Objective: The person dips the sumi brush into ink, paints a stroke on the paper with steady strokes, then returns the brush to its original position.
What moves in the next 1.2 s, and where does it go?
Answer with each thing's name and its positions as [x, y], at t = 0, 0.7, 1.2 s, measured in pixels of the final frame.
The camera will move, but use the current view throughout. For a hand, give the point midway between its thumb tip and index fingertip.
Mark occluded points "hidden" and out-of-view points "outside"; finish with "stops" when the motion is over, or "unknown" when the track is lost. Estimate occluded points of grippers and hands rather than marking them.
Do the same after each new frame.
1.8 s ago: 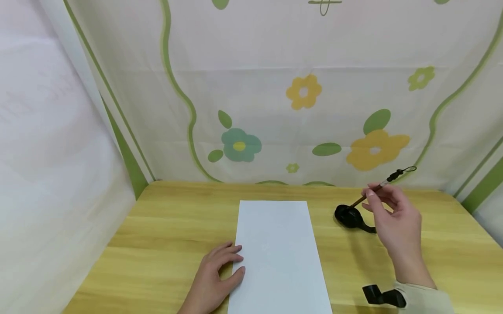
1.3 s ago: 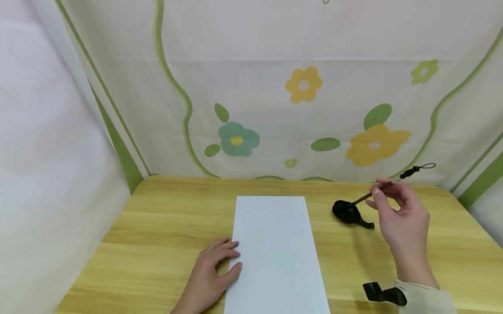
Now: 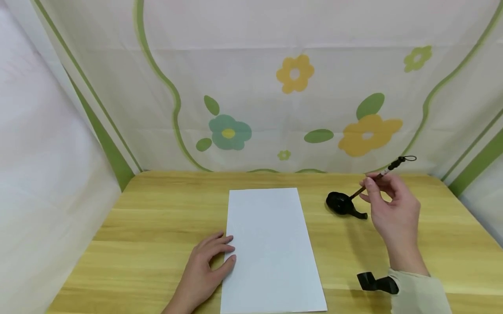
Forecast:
sumi brush with brown handle: [371, 183] [374, 182] [390, 182]
right hand: [369, 179] [371, 179] [391, 176]

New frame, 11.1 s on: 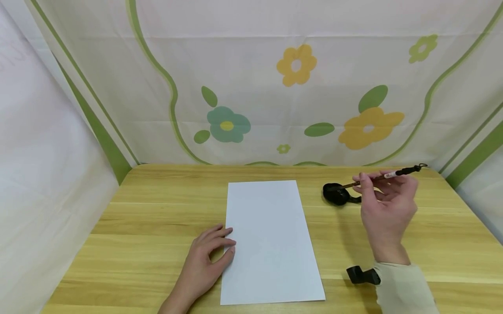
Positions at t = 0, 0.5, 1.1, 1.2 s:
sumi brush with brown handle: [373, 180] [374, 178] [366, 177] [352, 178]
right hand: [376, 173] [377, 172] [373, 172] [357, 173]

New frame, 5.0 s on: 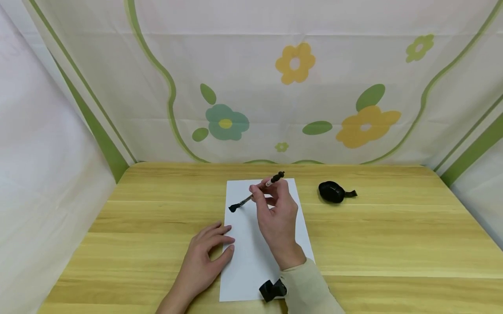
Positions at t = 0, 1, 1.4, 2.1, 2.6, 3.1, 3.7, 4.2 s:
sumi brush with brown handle: [259, 192] [258, 193] [254, 195] [261, 193] [266, 190] [273, 189] [284, 187] [290, 185]
right hand: [255, 187] [253, 190] [249, 194] [256, 190] [262, 188] [270, 186] [281, 182] [288, 181]

